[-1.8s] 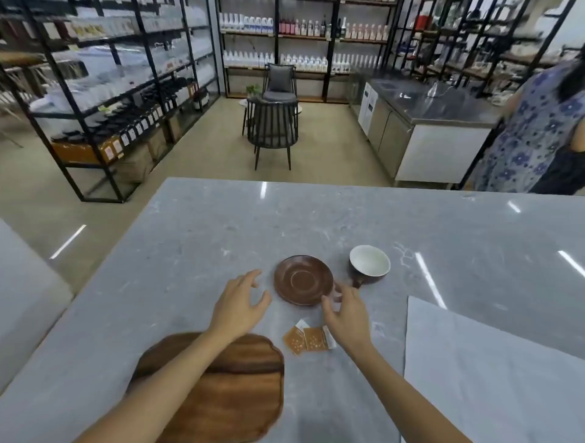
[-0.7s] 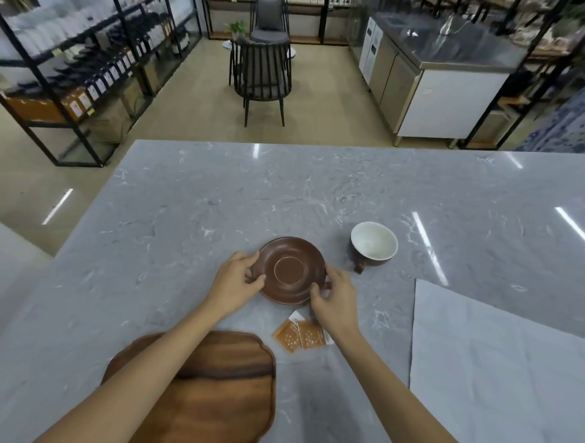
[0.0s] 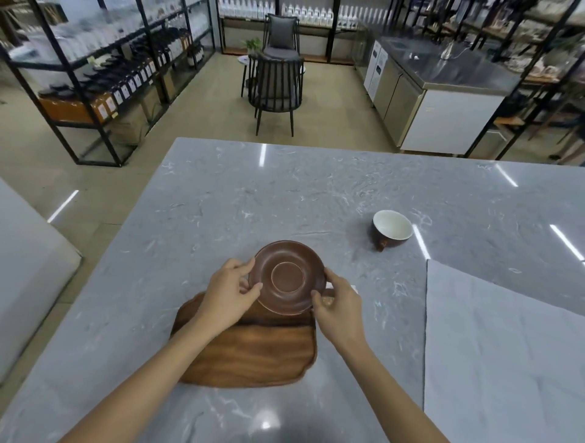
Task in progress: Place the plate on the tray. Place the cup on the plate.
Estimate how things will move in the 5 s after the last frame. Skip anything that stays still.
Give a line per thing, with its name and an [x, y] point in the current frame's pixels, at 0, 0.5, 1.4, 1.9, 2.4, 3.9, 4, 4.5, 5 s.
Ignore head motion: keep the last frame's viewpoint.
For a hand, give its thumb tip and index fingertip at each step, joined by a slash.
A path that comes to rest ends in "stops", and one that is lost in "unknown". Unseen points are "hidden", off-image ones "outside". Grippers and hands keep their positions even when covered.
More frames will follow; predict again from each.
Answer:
brown saucer: [287, 277] [263, 320] [256, 330] [255, 329] [255, 328] hidden hidden [257, 330] [257, 330]
brown cup with white interior: [391, 228] [391, 228] [391, 228] [391, 228] [391, 228] [392, 227] [393, 227] [390, 228] [376, 228]
left hand: [260, 283]/[251, 253] [231, 329]/[225, 301] [230, 354]/[215, 324] [226, 353]/[212, 322] [226, 350]/[213, 319] [380, 218]/[382, 213] [381, 218]/[384, 214] [378, 219]/[380, 212] [363, 221]/[364, 211]
right hand: [317, 293]/[315, 268] [291, 336]/[295, 309] [277, 357]/[291, 333] [277, 354]/[289, 330] [277, 355]/[289, 333] [384, 240]/[376, 243] [383, 241]/[375, 243] [385, 244]/[376, 245] [376, 249]/[365, 252]

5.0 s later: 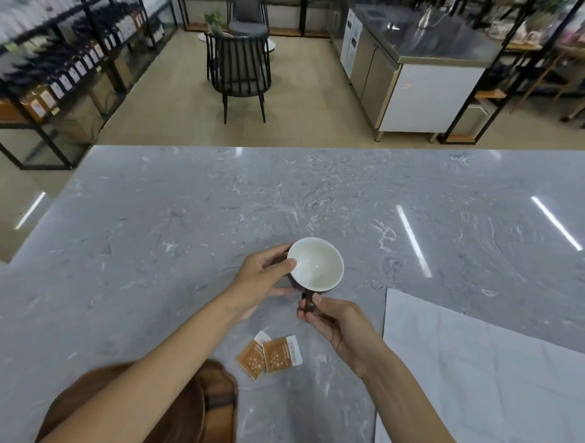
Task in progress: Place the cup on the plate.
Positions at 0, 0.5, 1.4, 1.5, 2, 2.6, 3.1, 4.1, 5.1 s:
brown cup with white interior: [314, 267] [239, 331] outside outside outside outside outside [122, 442] outside
white napkin: [494, 382] [494, 382] [494, 382] [494, 382] [494, 382] [494, 382] [494, 382] [494, 382] [463, 377]
left hand: [295, 261]/[299, 246] [225, 316]/[231, 294] outside/[83, 407] outside/[82, 406] [92, 437]/[98, 403] outside/[98, 406] outside/[101, 405] outside/[102, 405] outside
right hand: [311, 298]/[298, 303] [250, 358]/[231, 373] outside outside outside outside outside/[160, 409] outside/[166, 414] outside

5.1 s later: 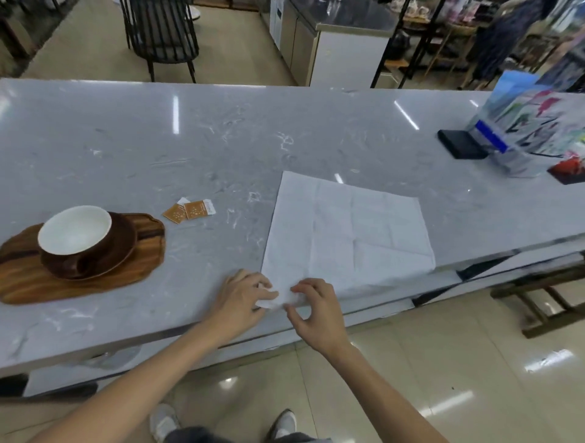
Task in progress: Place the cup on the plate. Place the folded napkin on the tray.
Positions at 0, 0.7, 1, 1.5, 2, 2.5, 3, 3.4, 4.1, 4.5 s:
white napkin: [347, 237] [378, 236] [371, 231] [367, 230] [355, 233] [328, 229] [323, 229] [320, 226] stops
left hand: [267, 314]/[276, 300] [278, 240]/[282, 239] [263, 226]/[270, 227] [231, 199]/[223, 198] [238, 193]/[239, 193] [253, 187]/[252, 192] [248, 193]/[246, 198] [243, 194]/[240, 197] [244, 197]/[244, 195] [244, 194]/[246, 191]
right hand: [287, 307]/[293, 294] [384, 298]/[381, 265] [421, 265]/[418, 250] [471, 216]/[463, 214] [454, 219]/[447, 220] [405, 210]/[400, 216] [398, 212]/[395, 216] [396, 206]/[394, 208] [385, 216]/[382, 209] [383, 206]/[384, 205]

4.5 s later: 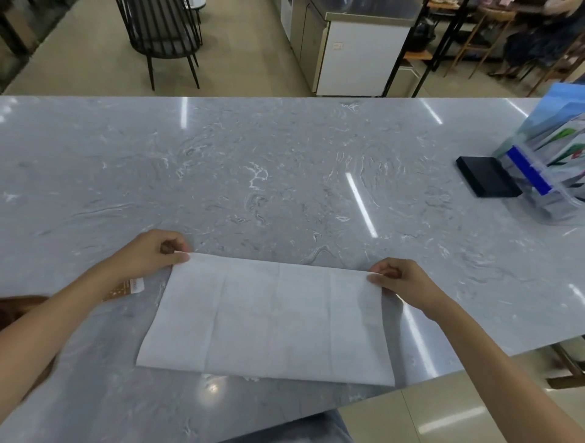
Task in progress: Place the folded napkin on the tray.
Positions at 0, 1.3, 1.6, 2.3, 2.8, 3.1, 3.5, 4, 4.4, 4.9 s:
white napkin: [271, 320] [273, 300] [271, 302] [271, 302] [271, 302] [272, 301] [271, 319] [275, 319] [278, 294] [294, 227]
left hand: [185, 260]/[186, 257] [204, 267]/[215, 254] [271, 286]/[269, 265] [208, 314]/[195, 282] [209, 301]/[189, 278] [279, 266]/[282, 250] [346, 257]/[373, 254] [372, 291]/[383, 283] [345, 227]/[347, 223] [262, 113]/[265, 114]
right hand: [370, 278]/[372, 278] [354, 266]/[367, 250] [284, 285]/[290, 261] [347, 302]/[362, 277] [349, 290]/[359, 265] [360, 277]/[376, 255] [383, 311]/[400, 308] [392, 308]/[398, 298] [397, 274]/[395, 265] [379, 138]/[378, 138]

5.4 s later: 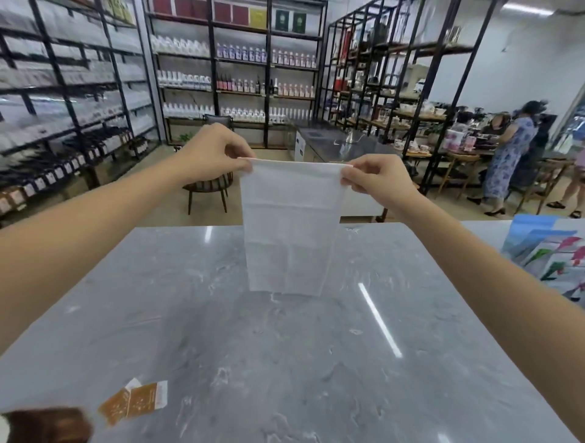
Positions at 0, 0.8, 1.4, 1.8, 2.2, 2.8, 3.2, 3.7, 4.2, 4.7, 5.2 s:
white napkin: [291, 230] [267, 422] [273, 380] [272, 385] [272, 382] [272, 381] [271, 379] [271, 379] [282, 389] [272, 393] [268, 392]
left hand: [252, 167]/[256, 164] outside [231, 336]/[234, 328] [233, 340]/[233, 337] [235, 335]/[232, 332] [236, 333]/[229, 326] [269, 380]/[265, 354] [241, 388]/[234, 358] [247, 372]/[237, 364] outside outside
right hand: [345, 168]/[342, 172] outside [319, 327]/[318, 329] [309, 333]/[310, 334] [310, 333]/[313, 334] [314, 332]/[316, 334] [279, 371]/[285, 345] [299, 383]/[309, 354] outside/[286, 441] [345, 420]/[333, 406] [322, 436]/[322, 407]

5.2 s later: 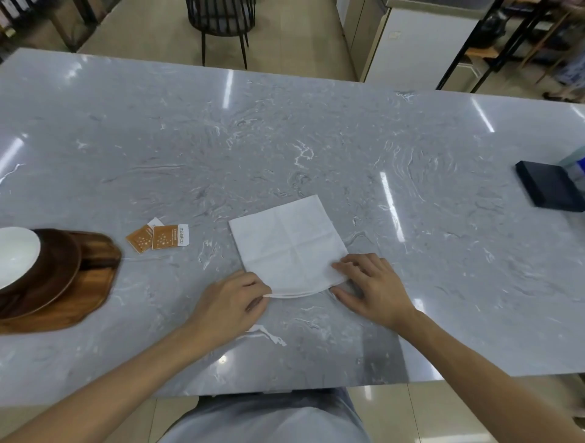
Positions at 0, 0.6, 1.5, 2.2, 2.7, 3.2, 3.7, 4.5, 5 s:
white napkin: [287, 247] [280, 269] [279, 269] [278, 270] [278, 271] [278, 271] [280, 269] [288, 251] [299, 261]
left hand: [265, 297]/[268, 298] [225, 271]/[229, 272] [231, 256]/[225, 258] [232, 269]/[222, 249] [267, 266]/[259, 238] [264, 273]/[254, 242] [265, 276]/[253, 243] [279, 304]/[280, 275] [273, 307]/[278, 297]
right hand: [335, 288]/[339, 266] [344, 274]/[339, 268] [329, 246]/[334, 239] [327, 247]/[332, 245] [287, 262]/[287, 238] [300, 255]/[308, 226] [303, 253]/[305, 225] [300, 216]/[288, 194] [315, 320]/[314, 306]

